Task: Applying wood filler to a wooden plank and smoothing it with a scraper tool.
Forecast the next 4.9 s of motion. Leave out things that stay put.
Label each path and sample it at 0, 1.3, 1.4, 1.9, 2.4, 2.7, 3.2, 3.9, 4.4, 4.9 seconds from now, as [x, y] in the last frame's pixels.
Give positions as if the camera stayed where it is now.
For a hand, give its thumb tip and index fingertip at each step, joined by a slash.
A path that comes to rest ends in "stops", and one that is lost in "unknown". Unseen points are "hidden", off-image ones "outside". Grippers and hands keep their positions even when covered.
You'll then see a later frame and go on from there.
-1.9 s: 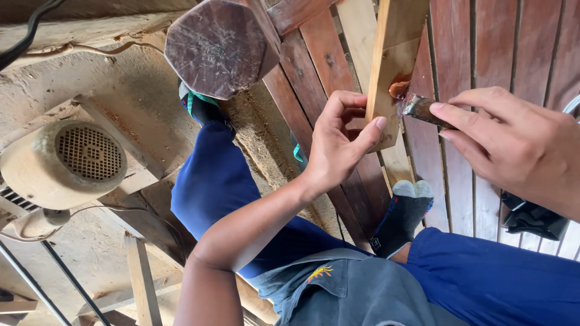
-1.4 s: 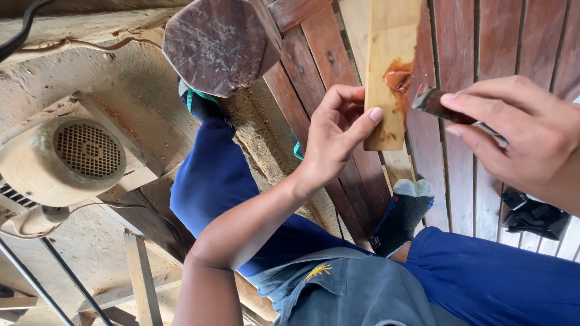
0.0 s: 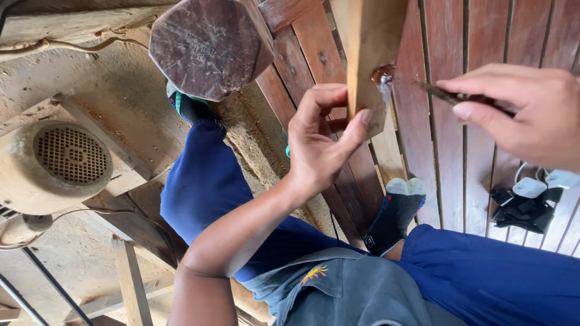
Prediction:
light wooden board with filler: [375, 50] [380, 65] [378, 66] [386, 42] [345, 43] [473, 97] [469, 108] [464, 108] [465, 110] [357, 48]
metal scraper with black handle: [467, 99] [437, 114] [434, 111] [435, 105] [463, 110] [420, 24] [305, 17] [288, 16] outside [356, 40]
left hand: [368, 120]/[352, 92] [358, 126]/[353, 102] [357, 124]/[353, 101] [365, 126]/[351, 101] [350, 121]/[325, 96] [395, 170]/[389, 149] [404, 171]/[397, 149] [402, 170]/[394, 147] [402, 172]/[397, 146] [361, 120]/[343, 102]
right hand: [467, 109]/[446, 85] [447, 114]/[434, 106] [455, 113]/[435, 105] [443, 110]/[431, 97] [466, 106]/[435, 88] [425, 36]/[408, 8] [336, 1]/[320, 6] [324, 0]/[310, 5] outside [521, 18]/[506, 10]

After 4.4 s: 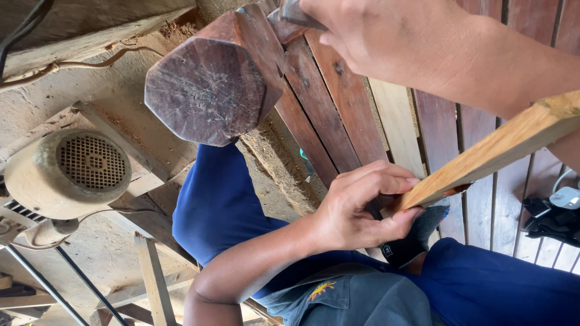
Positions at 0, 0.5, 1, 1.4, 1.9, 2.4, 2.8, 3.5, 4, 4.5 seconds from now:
light wooden board with filler: [489, 152] [366, 78] [371, 73] [367, 77] [381, 83] [369, 67] [389, 78] [362, 80] [355, 79] [381, 76]
metal scraper with black handle: [297, 13] [364, 70] [439, 135] [446, 138] [452, 138] [429, 139] [422, 136] [472, 118] [439, 125] [433, 136]
left hand: [415, 212]/[409, 188] [370, 156]/[350, 134] [375, 157]/[354, 134] [371, 151]/[355, 126] [368, 151]/[360, 127] [364, 154]/[343, 135] [362, 153]/[346, 143] [355, 144]/[348, 119] [358, 150]/[342, 124] [365, 152]/[349, 134]
right hand: [328, 22]/[326, 9] [563, 24]/[545, 13] [461, 151]/[445, 125] [467, 154]/[449, 128] [456, 149]/[450, 129] [449, 150]/[437, 129] [448, 151]/[425, 128] [460, 136]/[449, 103] [460, 132]/[443, 116] [452, 142]/[431, 128]

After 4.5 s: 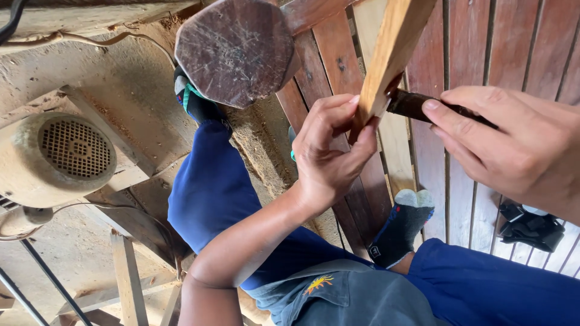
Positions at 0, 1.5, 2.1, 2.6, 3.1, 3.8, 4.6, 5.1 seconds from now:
light wooden board with filler: [391, 50] [477, 155] [466, 154] [463, 163] [460, 165] [491, 139] [400, 191] [195, 142]
metal scraper with black handle: [435, 110] [354, 29] [385, 24] [350, 141] [348, 153] [531, 51] [430, 112] [358, 155]
left hand: [371, 126]/[359, 104] [413, 195]/[412, 174] [409, 192]/[408, 172] [407, 196]/[407, 176] [408, 196]/[407, 174] [416, 195]/[418, 172] [375, 227]/[365, 205] [202, 170]/[204, 170]
right hand: [451, 117]/[434, 102] [336, 38]/[318, 35] [341, 40]/[331, 34] [317, 80]/[309, 46] [313, 84]/[309, 68] [518, 79]/[517, 37] unknown

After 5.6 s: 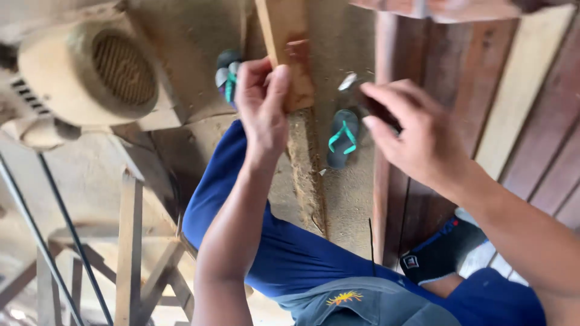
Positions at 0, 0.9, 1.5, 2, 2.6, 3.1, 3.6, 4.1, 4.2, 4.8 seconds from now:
light wooden board with filler: [288, 36] [299, 46] [308, 52] [316, 38] [325, 46] [306, 46] [316, 40] [274, 28] [281, 24] [285, 13]
metal scraper with black handle: [376, 107] [353, 74] [356, 104] [348, 72] [354, 92] [363, 99] [353, 84] [406, 113] [414, 84] [430, 66]
left hand: [282, 74]/[276, 65] [285, 78]/[286, 69] [290, 78]/[292, 68] [309, 82]/[300, 69] [304, 75]/[306, 70] [298, 79]/[291, 70] [313, 83]/[296, 75] [273, 52]/[267, 49] [277, 51]/[271, 48] [281, 48]/[276, 43]
right hand: [366, 120]/[360, 91] [362, 89]/[353, 60] [356, 113]/[338, 88] [363, 91]/[352, 65] [357, 106]/[354, 80] [375, 107]/[363, 90] [363, 84]/[348, 75] [402, 101]/[389, 78] [412, 89]/[411, 65] [424, 62]/[442, 15]

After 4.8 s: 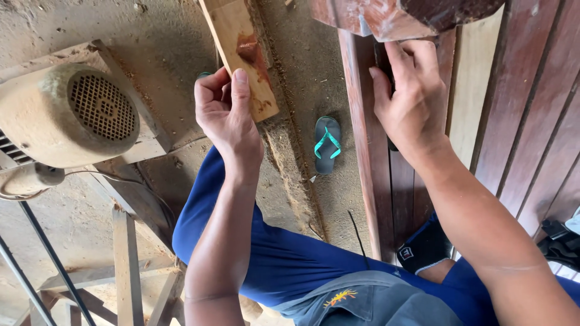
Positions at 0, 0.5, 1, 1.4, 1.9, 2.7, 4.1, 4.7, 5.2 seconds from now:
light wooden board with filler: [237, 45] [243, 50] [258, 52] [258, 53] [261, 55] [263, 51] [271, 62] [270, 56] [259, 56]
metal scraper with black handle: [384, 72] [387, 89] [368, 77] [334, 109] [424, 33] [415, 69] [305, 95] [321, 93] [331, 106]
left hand: [240, 79]/[235, 73] [245, 80]/[238, 77] [260, 86]/[249, 79] [260, 87]/[249, 78] [261, 88]/[249, 80] [264, 89]/[253, 82] [256, 92]/[255, 87] [270, 97]/[256, 86] [261, 95]/[248, 83]
right hand: [379, 69]/[385, 27] [379, 68]/[384, 44] [375, 84]/[371, 67] [336, 121]/[332, 100] [442, 26]/[426, 28] [410, 66]/[411, 34] [319, 106]/[307, 86] [337, 104]/[323, 87] [339, 111]/[322, 93]

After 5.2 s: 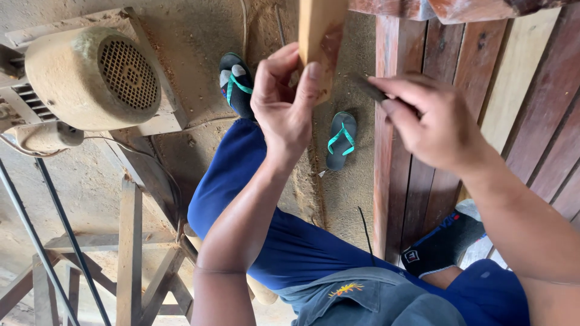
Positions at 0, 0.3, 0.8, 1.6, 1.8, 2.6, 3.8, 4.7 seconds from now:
light wooden board with filler: [322, 32] [309, 30] [310, 22] [319, 22] [320, 26] [327, 32] [328, 41] [314, 22]
metal scraper with black handle: [381, 95] [419, 78] [430, 57] [423, 78] [431, 57] [454, 54] [373, 88] [425, 79]
left hand: [316, 73]/[304, 59] [306, 65]/[294, 53] [308, 63]/[297, 56] [314, 60]/[302, 52] [315, 59]/[302, 51] [321, 67]/[309, 58] [317, 73]/[311, 65] [312, 61]/[298, 53]
right hand: [388, 101]/[374, 81] [418, 86]/[414, 66] [425, 53]/[438, 30] [420, 71]/[423, 56] [448, 56]/[435, 45] [480, 69]/[471, 48] [384, 102]/[380, 80] [417, 85]/[419, 66]

